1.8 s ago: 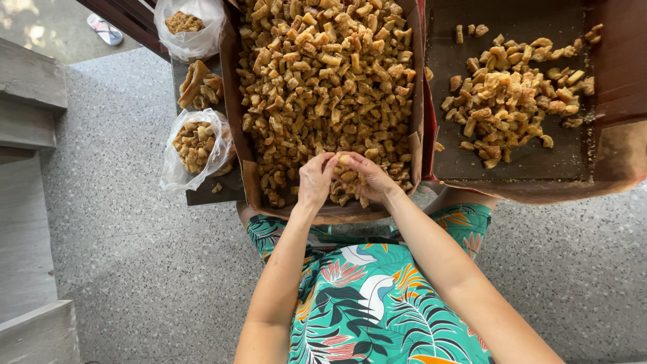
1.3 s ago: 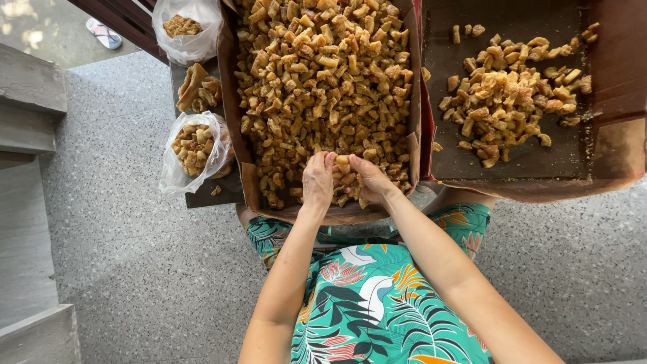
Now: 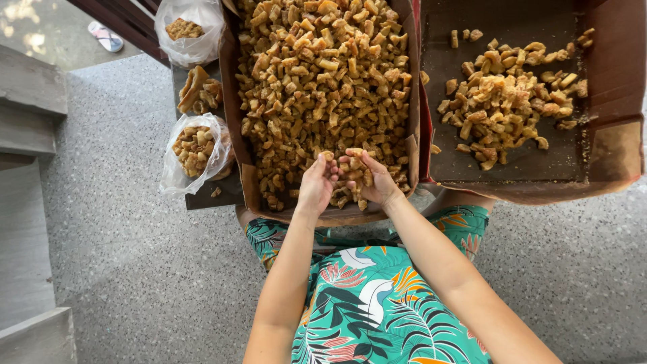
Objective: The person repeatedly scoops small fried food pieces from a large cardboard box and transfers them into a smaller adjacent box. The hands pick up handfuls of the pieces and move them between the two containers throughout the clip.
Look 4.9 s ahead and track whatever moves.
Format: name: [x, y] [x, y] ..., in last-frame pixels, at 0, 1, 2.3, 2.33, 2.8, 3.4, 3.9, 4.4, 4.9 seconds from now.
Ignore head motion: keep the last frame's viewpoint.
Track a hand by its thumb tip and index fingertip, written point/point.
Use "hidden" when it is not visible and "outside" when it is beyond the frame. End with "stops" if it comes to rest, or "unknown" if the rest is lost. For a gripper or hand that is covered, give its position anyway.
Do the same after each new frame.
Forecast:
handful of fried food pieces: [359, 167] [503, 89] hidden hidden hidden hidden hidden hidden hidden
handful of fried food pieces: hidden hidden [356, 169] [358, 169] [361, 165] [369, 159] stops
left hand: [319, 155]/[331, 157] [339, 179]/[317, 145] [336, 167]/[349, 149] [339, 170]/[353, 149] [308, 171]/[315, 151] [322, 196]/[318, 178] [352, 156]/[355, 141] [305, 160]/[304, 145] [321, 169]/[318, 148]
right hand: [366, 151]/[349, 152] [490, 91]/[518, 67] [371, 148]/[353, 144] [370, 148]/[352, 143] [372, 148]/[359, 141] [382, 141]/[367, 135] [381, 141]/[359, 136] stops

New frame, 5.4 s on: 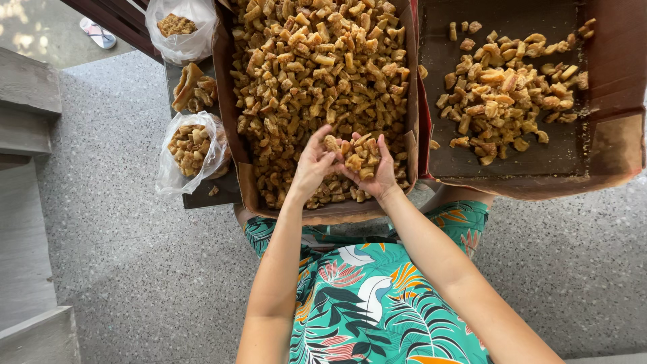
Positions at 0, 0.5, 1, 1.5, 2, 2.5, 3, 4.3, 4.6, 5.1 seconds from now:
handful of fried food pieces: [362, 157] [360, 158] [422, 126] hidden hidden hidden hidden hidden hidden hidden
large heap of fried food pieces: [319, 93] [319, 93] [319, 93] [319, 93] [308, 98] [305, 66] [313, 87] [313, 100] stops
left hand: [333, 152]/[329, 128] [347, 158]/[340, 134] [328, 207]/[304, 168] [314, 168]/[308, 152] [274, 82]/[247, 73] [315, 111]/[302, 90] [269, 97]/[251, 80] [300, 145]/[284, 140] [317, 153]/[311, 139] [298, 143]/[284, 138]
right hand: [383, 135]/[355, 135] [379, 138]/[356, 137] [442, 103]/[422, 107] [458, 52]/[475, 40] [327, 68]/[346, 42] [309, 113]/[317, 84] [360, 66]/[380, 38] [345, 129]/[363, 105] [343, 157]/[328, 145] [358, 135]/[375, 115]

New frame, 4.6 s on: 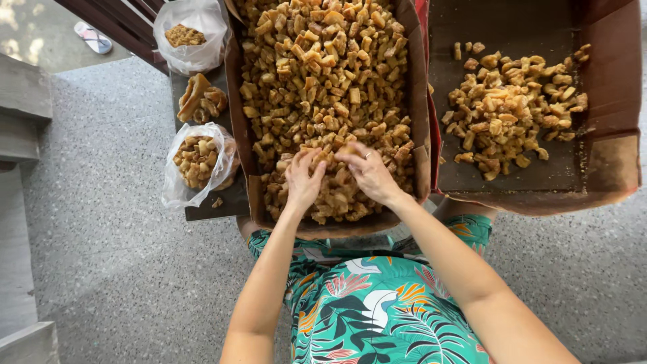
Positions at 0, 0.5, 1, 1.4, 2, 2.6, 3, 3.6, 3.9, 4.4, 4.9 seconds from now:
handful of fried food pieces: hidden hidden hidden hidden hidden [363, 158] [369, 166] [373, 173] [362, 173] [409, 163] [360, 168]
left hand: [325, 163]/[318, 149] [304, 152]/[289, 147] [322, 156]/[322, 140] [335, 184]/[339, 163] [333, 172]/[338, 149] [316, 156]/[327, 147] [327, 164]/[326, 153] [322, 153]/[336, 140] [320, 155]/[331, 137] [346, 162]/[355, 147] [335, 163]/[343, 161]
right hand: [352, 167]/[336, 155] [363, 145]/[381, 126] [373, 140]/[363, 128] [357, 168]/[354, 156] [353, 172]/[355, 157] [370, 153]/[363, 147] [377, 155]/[366, 149] [374, 153]/[363, 152] [356, 162]/[348, 155] [417, 142]/[416, 151] [359, 159]/[350, 147]

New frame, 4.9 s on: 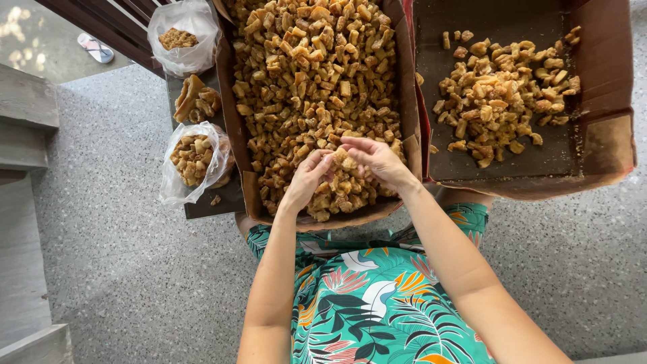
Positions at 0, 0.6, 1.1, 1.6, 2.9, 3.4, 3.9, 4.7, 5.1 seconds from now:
handful of fried food pieces: [354, 161] [361, 160] [371, 163] [376, 157] [354, 160] [350, 165] [356, 159] [356, 162] [416, 129]
left hand: [328, 156]/[337, 155] [315, 148]/[326, 150] [333, 150]/[341, 149] [317, 140]/[321, 132] [333, 160]/[335, 149] [333, 153]/[331, 141] [341, 156]/[342, 149] [341, 162]/[352, 137] [306, 168]/[305, 150]
right hand: [352, 152]/[343, 140] [363, 145]/[362, 143] [377, 138]/[363, 136] [395, 130]/[373, 136] [366, 136]/[349, 140] [349, 152]/[343, 149] [348, 163]/[350, 153] [376, 135]/[351, 138] [428, 111]/[420, 110]

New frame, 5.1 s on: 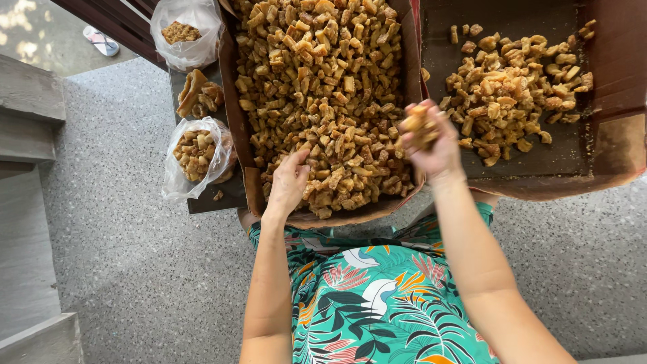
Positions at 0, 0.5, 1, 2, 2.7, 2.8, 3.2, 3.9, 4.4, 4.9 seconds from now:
handful of fried food pieces: hidden hidden [325, 151] [330, 162] [333, 164] [334, 165] [349, 159] [350, 159] [364, 160] [356, 164]
left hand: [309, 167]/[308, 149] [328, 187]/[313, 162] [335, 162]/[326, 137] [336, 162]/[328, 156] [344, 165]/[342, 155] [343, 166]/[342, 158] [337, 158]/[341, 154] [331, 163]/[330, 148] [333, 167]/[337, 150] [340, 168]/[334, 147]
right hand: [433, 109]/[424, 108] [473, 91]/[474, 82] [350, 154]/[339, 148] [352, 166]/[349, 152] [354, 158]/[350, 154] [355, 159]/[350, 156] [376, 142]/[354, 144] [356, 149]/[349, 141] [371, 146]/[364, 144] [365, 147]/[353, 146]

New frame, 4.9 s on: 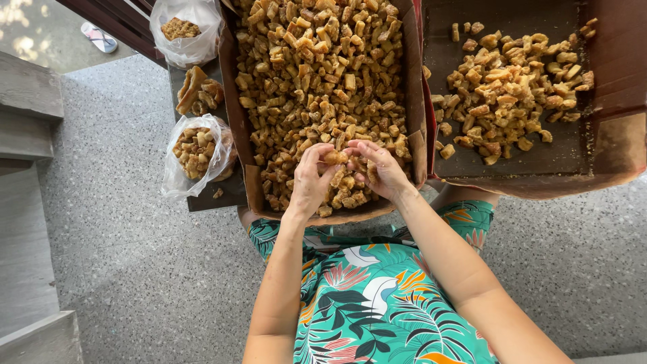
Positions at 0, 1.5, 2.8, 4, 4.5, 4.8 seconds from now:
left hand: [338, 165]/[332, 145] [311, 149]/[327, 150] [324, 155]/[322, 149] [327, 171]/[330, 162] [333, 163]/[336, 150] [338, 174]/[336, 162]
right hand: [363, 145]/[351, 144] [357, 162]/[358, 156] [341, 164]/[341, 158] [481, 77]/[499, 66] [381, 129]/[370, 138] [392, 135]/[376, 138]

